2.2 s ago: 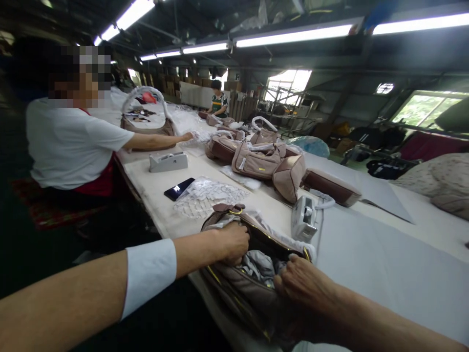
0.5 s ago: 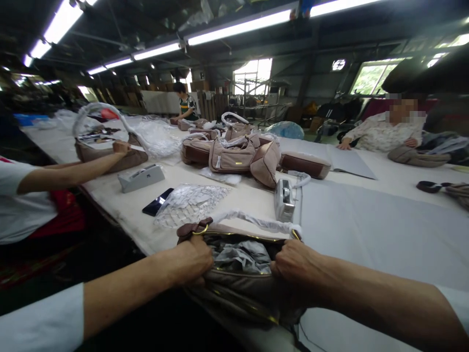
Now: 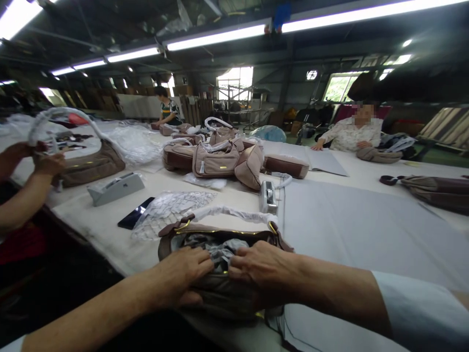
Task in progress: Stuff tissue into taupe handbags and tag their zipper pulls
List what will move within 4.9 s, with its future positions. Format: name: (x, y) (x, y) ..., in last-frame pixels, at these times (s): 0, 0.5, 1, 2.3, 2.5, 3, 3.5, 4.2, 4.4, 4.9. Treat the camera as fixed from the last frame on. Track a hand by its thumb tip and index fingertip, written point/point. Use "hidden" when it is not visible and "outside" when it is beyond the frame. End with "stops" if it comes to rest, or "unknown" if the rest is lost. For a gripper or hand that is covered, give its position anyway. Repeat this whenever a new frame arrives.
taupe corduroy handbag with wrapped handle: (224, 272) (227, 266) (228, 266) (231, 258) (234, 261) (231, 262) (233, 259) (233, 264) (233, 263) (230, 268)
left hand: (193, 299)/(204, 278) (193, 267)/(189, 260) (193, 261)/(188, 250) (261, 246)/(266, 249) (280, 250)/(282, 250) (280, 240)/(281, 246) (285, 248)/(286, 248) (280, 256)/(281, 242) (281, 250)/(283, 249) (272, 247)/(272, 256)
right hand: (251, 303)/(240, 271) (268, 285)/(270, 265) (272, 269)/(279, 271) (273, 228)/(282, 230) (284, 237)/(284, 236) (291, 250)/(295, 234) (294, 251)/(300, 237) (282, 253)/(285, 245) (284, 252)/(285, 249) (276, 249)/(281, 243)

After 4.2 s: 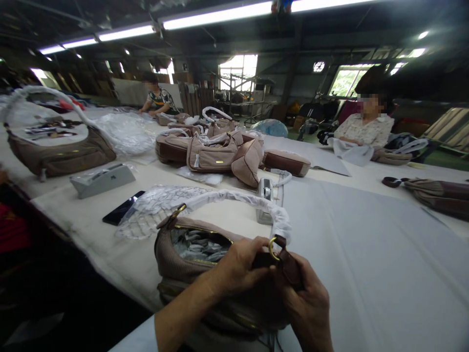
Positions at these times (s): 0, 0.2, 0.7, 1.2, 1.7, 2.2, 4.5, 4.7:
taupe corduroy handbag with wrapped handle: (220, 279) (219, 278) (215, 284) (209, 280) (216, 281) (219, 284) (237, 266) (233, 273)
left hand: (274, 271)/(277, 254) (276, 266)/(279, 263) (266, 262)/(266, 271) (249, 254)/(253, 263) (271, 257)/(273, 263) (263, 263)/(267, 267) (151, 285)/(163, 277) (154, 268)/(163, 251)
right hand: (277, 268)/(281, 258) (279, 269)/(281, 264) (270, 264)/(276, 255) (297, 249)/(315, 224) (275, 256)/(279, 242) (264, 259)/(269, 244) (293, 329)/(280, 327) (274, 319)/(262, 300)

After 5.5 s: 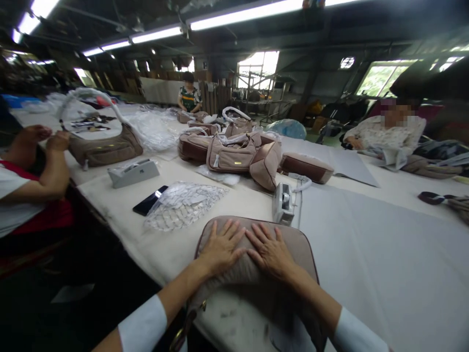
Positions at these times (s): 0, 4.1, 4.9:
taupe corduroy handbag with wrapped handle: (256, 262) hidden (236, 252)
left hand: (241, 246)/(244, 228) (174, 201)/(174, 205) (191, 206)/(194, 205)

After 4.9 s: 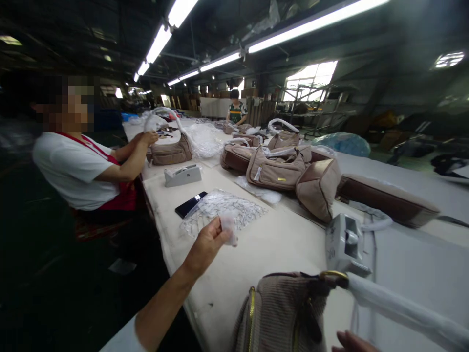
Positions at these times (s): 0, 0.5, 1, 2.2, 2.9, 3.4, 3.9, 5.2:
taupe corduroy handbag with wrapped handle: (282, 313) outside outside outside outside outside outside outside
small white tissue piece: (229, 230) (288, 313) (282, 325) (297, 323) (308, 314) (309, 313) (289, 320) (294, 330)
left hand: (230, 227)/(232, 225) (294, 317)/(290, 318) (287, 327)/(284, 325) (299, 318)/(297, 322) (313, 319)/(303, 312) (305, 314)/(306, 323) (295, 318)/(301, 327) (299, 313)/(295, 337)

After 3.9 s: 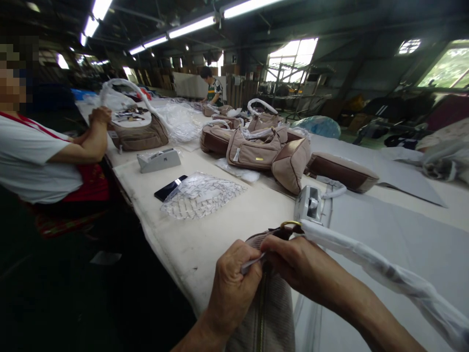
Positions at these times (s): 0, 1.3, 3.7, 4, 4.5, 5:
taupe corduroy handbag with wrapped handle: (264, 303) (258, 304) (256, 341) (254, 333) (261, 307) (256, 301)
small white tissue piece: (253, 262) (256, 268) (267, 260) (260, 265) (265, 265) (266, 265)
left hand: (258, 259)/(262, 265) (261, 255)/(258, 273) (266, 261)/(264, 269) (255, 266)/(258, 271) (257, 271)/(261, 268) (259, 272)/(263, 275)
right hand: (273, 255)/(265, 257) (277, 267)/(267, 255) (317, 234)/(323, 242) (308, 244)/(318, 252) (264, 273)/(277, 292) (261, 267)/(276, 290)

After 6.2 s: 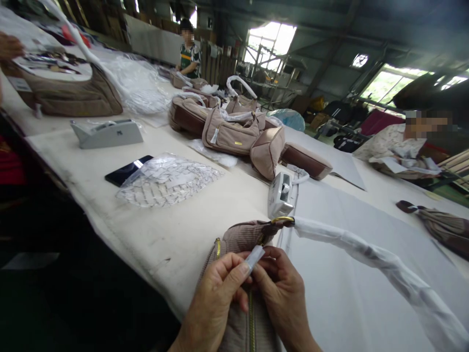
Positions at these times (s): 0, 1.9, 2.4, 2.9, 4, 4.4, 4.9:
taupe corduroy handbag with wrapped handle: (243, 288) (243, 288) (243, 288) (243, 288) (234, 292) stops
small white tissue piece: hidden hidden (178, 191) (237, 266) (225, 241) (241, 238) (235, 240)
left hand: (249, 262)/(250, 276) (172, 186)/(174, 185) (186, 191)/(188, 192) (230, 268)/(235, 270) (217, 243)/(221, 238) (237, 241)/(243, 239) (233, 232)/(228, 234)

